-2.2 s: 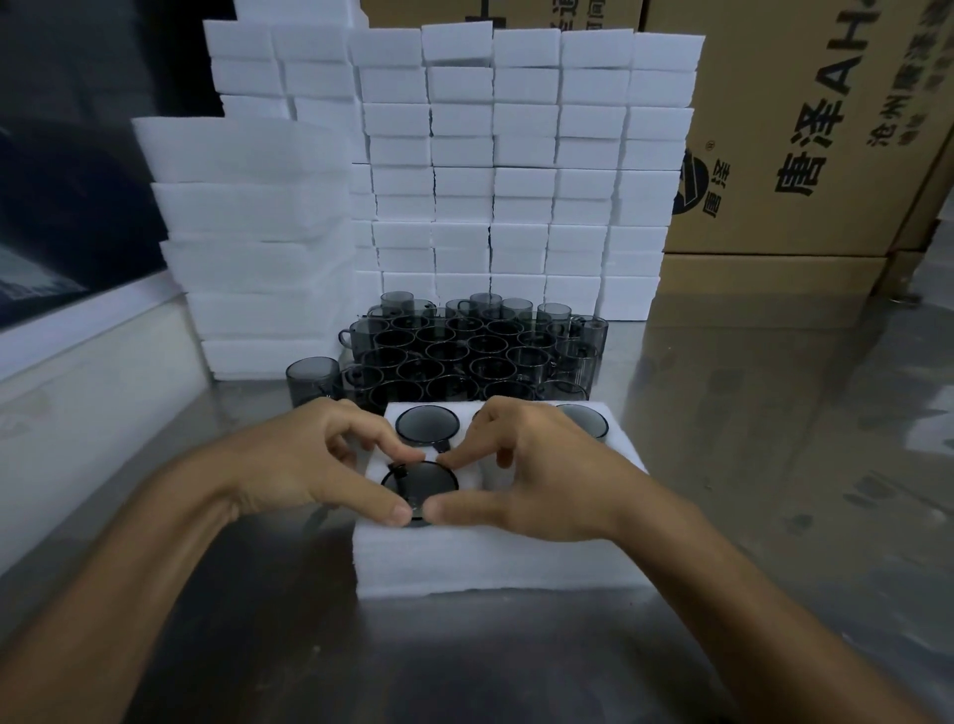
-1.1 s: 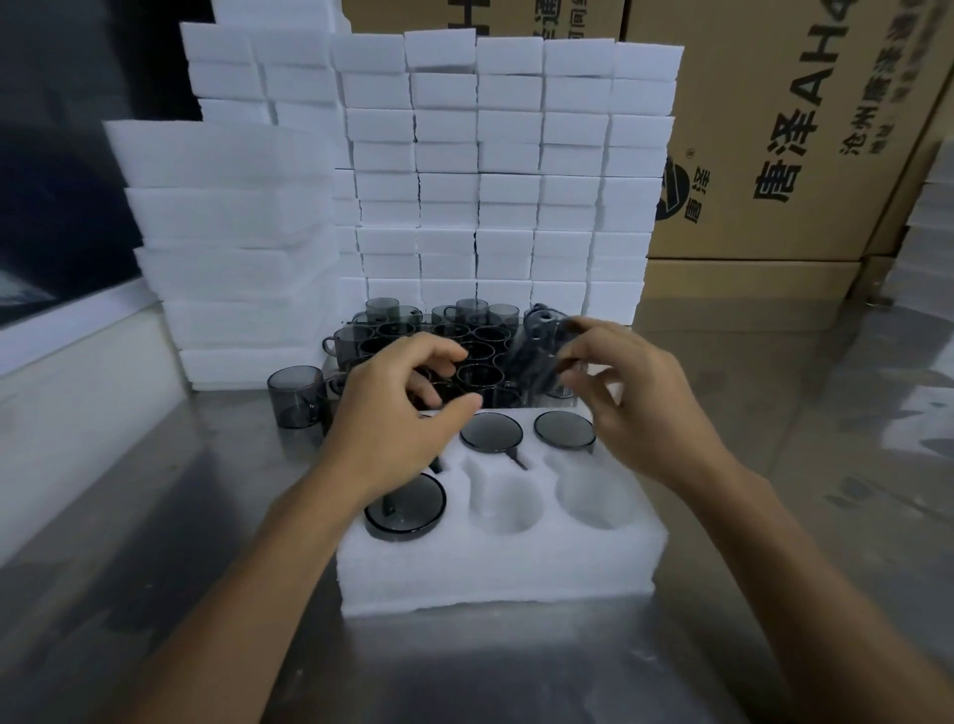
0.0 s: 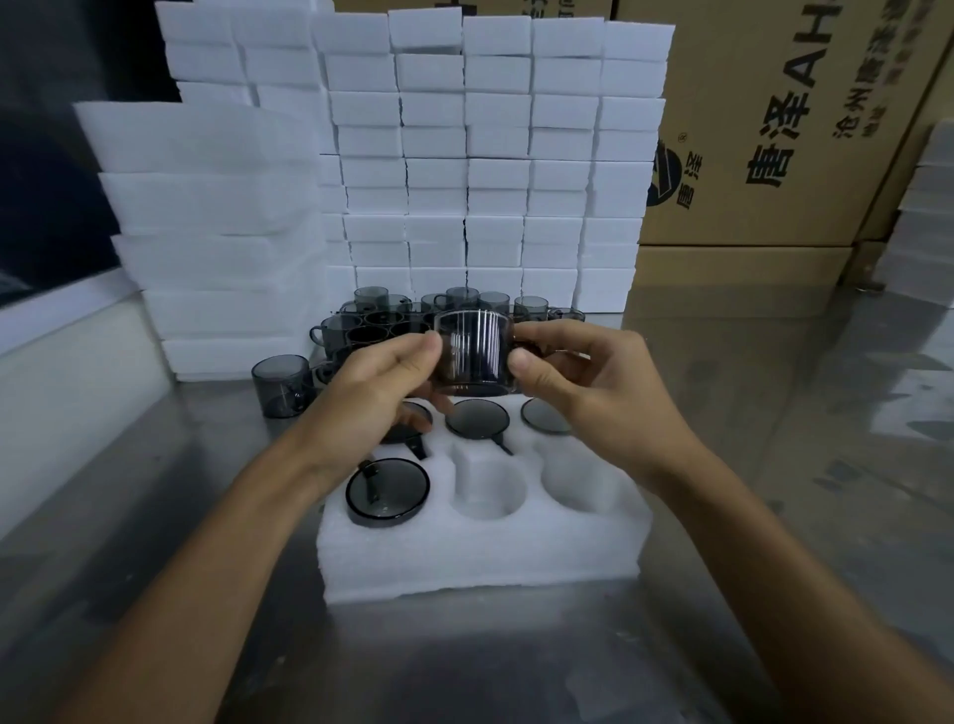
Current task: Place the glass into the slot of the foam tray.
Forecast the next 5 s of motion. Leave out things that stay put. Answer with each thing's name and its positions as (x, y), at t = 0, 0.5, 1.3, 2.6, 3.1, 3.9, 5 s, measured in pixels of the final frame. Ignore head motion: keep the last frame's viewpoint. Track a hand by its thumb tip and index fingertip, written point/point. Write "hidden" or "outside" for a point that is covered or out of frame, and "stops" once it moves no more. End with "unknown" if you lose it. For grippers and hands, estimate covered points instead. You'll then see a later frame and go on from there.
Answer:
smoky glass mug: (474, 352) (487, 424) (515, 404) (483, 466) (486, 475) stops
left hand: (438, 338)/(477, 355) (478, 446)/(487, 384) (496, 415)/(479, 347) (443, 434)/(459, 429) (485, 477)/(485, 440) (459, 405)/(450, 402) (397, 394)/(398, 402)
right hand: (510, 358)/(505, 331) (518, 443)/(505, 374) (530, 386)/(507, 361) (486, 481)/(482, 414) (485, 527)/(490, 443) (502, 457)/(504, 437) (495, 363)/(508, 382)

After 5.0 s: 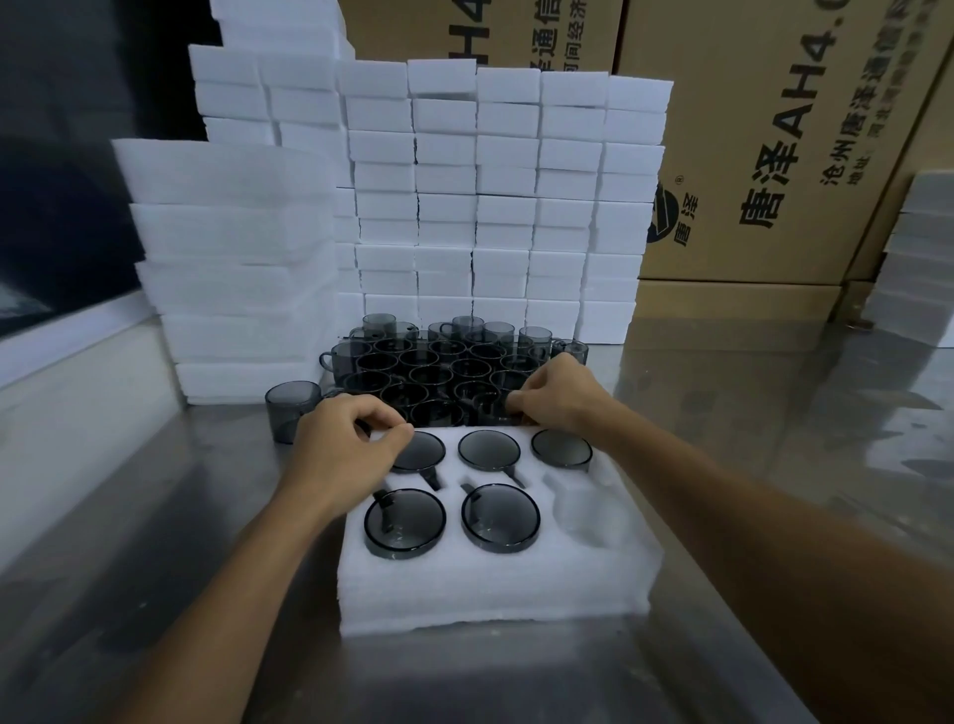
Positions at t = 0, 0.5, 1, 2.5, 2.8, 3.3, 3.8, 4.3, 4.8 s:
white foam tray: (498, 530) (498, 530) (498, 530) (498, 530) (498, 530) (491, 535) (552, 543) (636, 490) (671, 480)
smoky glass mug: (404, 522) (404, 522) (404, 522) (404, 522) (404, 522) (404, 522) (470, 541) (563, 477) (594, 430)
smoky glass mug: (499, 517) (499, 517) (499, 517) (499, 517) (499, 517) (499, 517) (563, 526) (644, 477) (663, 457)
smoky glass mug: (514, 396) (488, 373) (512, 393) (593, 503) (591, 507) (589, 510) (649, 515) (725, 479) (750, 492)
left hand: (411, 424)/(412, 432) (494, 425)/(458, 335) (535, 443)/(495, 378) (575, 523)/(573, 470) (574, 521)/(568, 483) (423, 435)/(385, 441) (485, 483)/(421, 473) (573, 465)/(521, 440) (563, 468)/(548, 439)
right hand: (504, 394)/(516, 413) (521, 346)/(525, 368) (502, 423)/(515, 364) (585, 513)/(591, 471) (583, 537)/(589, 492) (575, 526)/(588, 480) (618, 495)/(640, 465) (705, 476)/(727, 438) (734, 502)/(751, 513)

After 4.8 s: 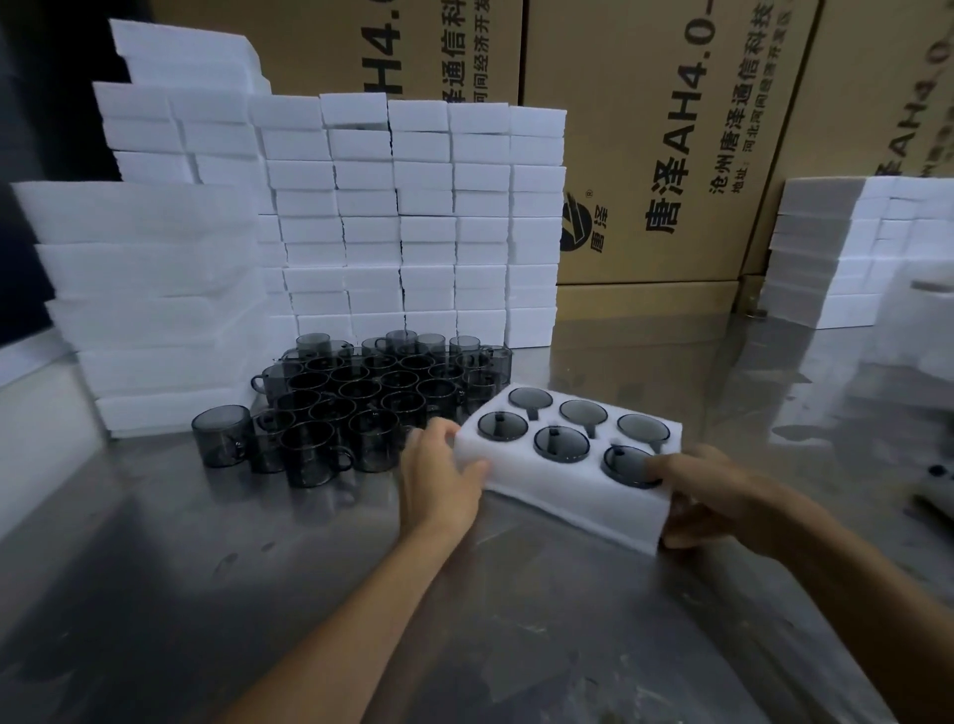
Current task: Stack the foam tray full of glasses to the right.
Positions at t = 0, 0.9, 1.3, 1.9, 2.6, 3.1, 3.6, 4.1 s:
white foam tray: (569, 463) (592, 379) stops
smoky glass mug: (502, 425) (550, 342) (543, 339) stops
smoky glass mug: (562, 443) (562, 356) stops
smoky glass mug: (632, 466) (580, 376) (573, 372) stops
white foam tray: (137, 213) (137, 213) (137, 213) (137, 213) (168, 173) (417, 404) (445, 554) (437, 510)
left hand: (479, 462)/(463, 438) (429, 448)/(434, 446) (351, 472)/(308, 407) (208, 256)/(186, 224) (237, 202)/(230, 177) (534, 459)/(505, 433) (390, 462)/(396, 401) (305, 470)/(324, 458)
right hand: (619, 476)/(638, 484) (578, 372)/(642, 405) (504, 402)/(524, 392) (457, 411)/(454, 418) (462, 402)/(459, 410) (462, 378)/(454, 368) (492, 480)/(459, 470) (467, 438)/(483, 411)

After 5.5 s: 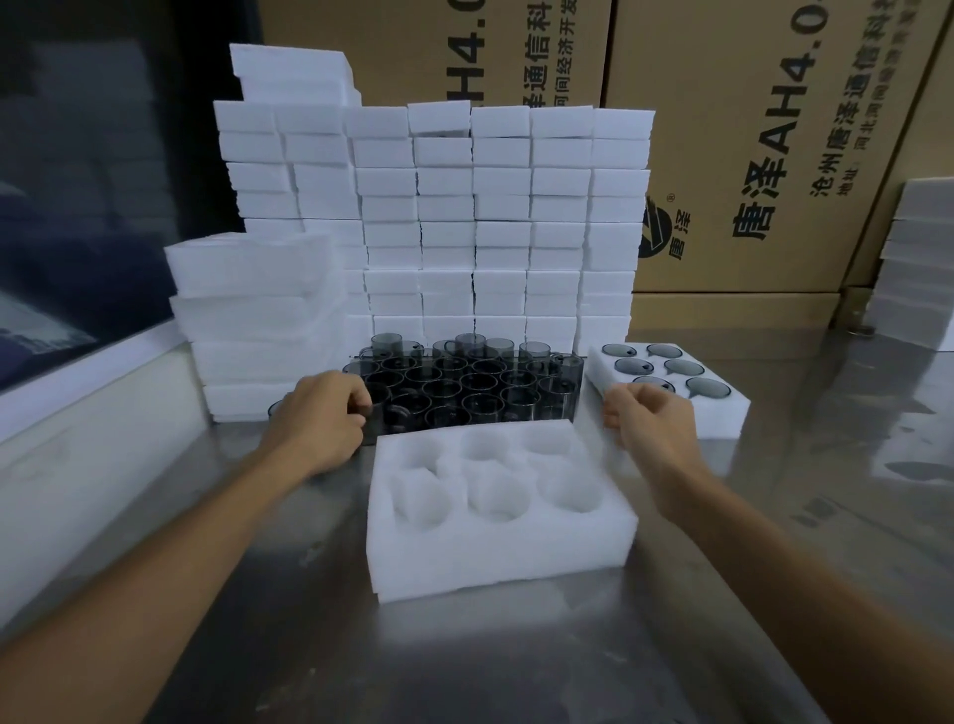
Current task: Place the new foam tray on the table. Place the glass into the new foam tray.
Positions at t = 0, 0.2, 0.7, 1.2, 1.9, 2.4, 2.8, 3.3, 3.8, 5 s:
smoky glass mug: (367, 406) (402, 377) (412, 411) (405, 437) (411, 448) stops
smoky glass mug: (300, 422) (300, 422) (300, 422) (300, 422) (300, 422) (300, 422) (293, 418) (280, 413) (423, 354) (482, 428)
left hand: (351, 416)/(369, 412) (376, 383)/(391, 380) (401, 418)/(403, 401) (399, 450)/(389, 406) (401, 437)/(398, 410) (411, 456)/(410, 436) (329, 419)/(304, 408) (315, 417)/(297, 408) (473, 375)/(424, 321) (464, 432)/(463, 387)
right hand: (611, 394)/(604, 408) (551, 360)/(548, 350) (417, 429)/(436, 366) (414, 460)/(428, 401) (426, 429)/(428, 425) (423, 451)/(432, 434) (508, 398)/(503, 403) (518, 403)/(515, 410) (462, 374)/(475, 336) (497, 402)/(495, 400)

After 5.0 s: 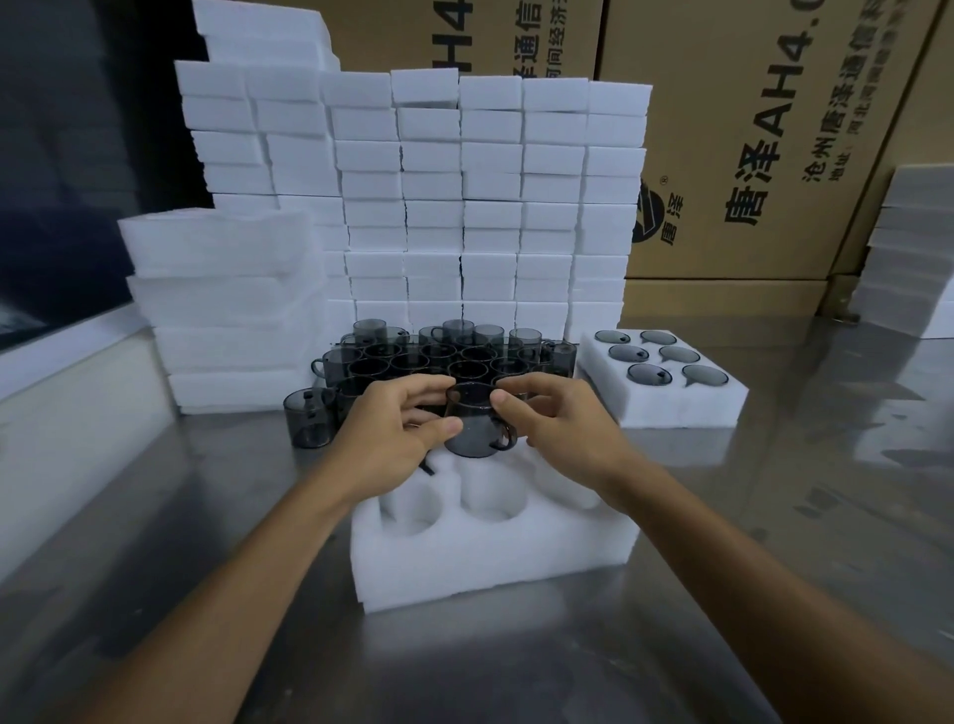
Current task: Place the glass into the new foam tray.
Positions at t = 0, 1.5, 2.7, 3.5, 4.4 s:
smoky glass mug: (475, 419) (472, 431) (477, 440) stops
smoky glass mug: hidden hidden hidden (525, 350) (509, 375)
left hand: (455, 423)/(453, 375) (463, 433)/(459, 401) (493, 457)/(465, 425) (490, 446)/(466, 421) (498, 383)/(491, 353)
right hand: (491, 391)/(488, 388) (481, 415)/(489, 398) (537, 373)/(531, 380) (535, 347)/(534, 353) (551, 351)/(526, 358)

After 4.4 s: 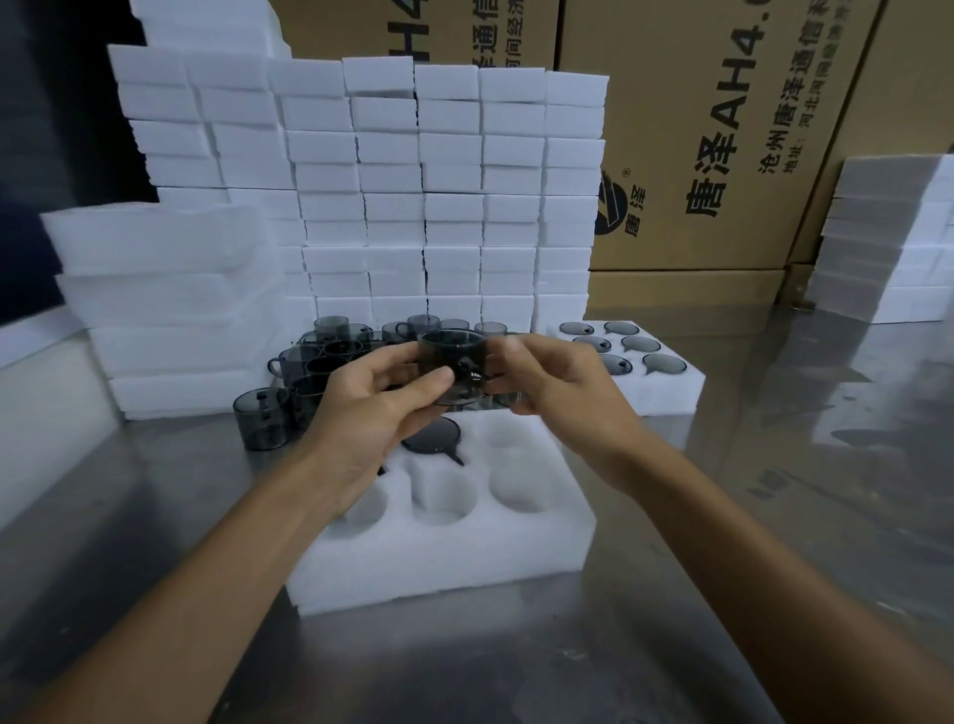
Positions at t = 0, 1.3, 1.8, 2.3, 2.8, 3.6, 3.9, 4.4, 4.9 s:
smoky glass mug: (452, 367) (514, 420) (508, 427) (505, 428) (494, 425) stops
smoky glass mug: hidden hidden hidden hidden (519, 360) (472, 325) (435, 352) (409, 364) (373, 410)
left hand: (447, 377)/(442, 347) (499, 434)/(495, 389) (501, 428)/(485, 402) (501, 425)/(479, 406) (377, 404)/(370, 426) (443, 407)/(416, 327) (447, 394)/(425, 325) (406, 386)/(416, 365) (351, 433)/(346, 395)
right hand: (501, 342)/(477, 351) (512, 419)/(520, 406) (504, 435)/(513, 407) (501, 437)/(514, 418) (509, 369)/(521, 354) (475, 355)/(481, 346) (449, 389)/(453, 377) (465, 361)/(466, 338) (380, 414)/(393, 363)

